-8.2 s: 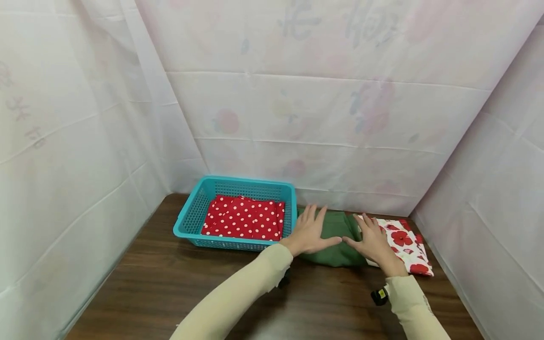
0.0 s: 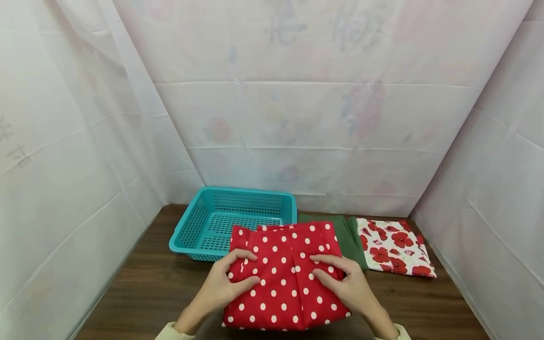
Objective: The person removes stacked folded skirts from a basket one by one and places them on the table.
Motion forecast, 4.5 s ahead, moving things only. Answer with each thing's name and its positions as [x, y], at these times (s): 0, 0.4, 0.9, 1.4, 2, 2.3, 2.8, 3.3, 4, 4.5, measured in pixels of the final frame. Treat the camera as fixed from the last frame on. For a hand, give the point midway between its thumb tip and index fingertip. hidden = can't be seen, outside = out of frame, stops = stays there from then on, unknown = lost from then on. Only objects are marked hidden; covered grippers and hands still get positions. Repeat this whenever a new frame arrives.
folded red skirt with white polka dots: [286, 276] [292, 297] [291, 309] [285, 301] [289, 309] stops
left hand: [249, 271] [255, 298] [258, 307] [254, 294] [258, 302] [260, 304] [258, 301] [253, 299] stops
right hand: [306, 269] [315, 293] [312, 304] [304, 291] [311, 304] [313, 310] [313, 303] [308, 301] [308, 305] [308, 306]

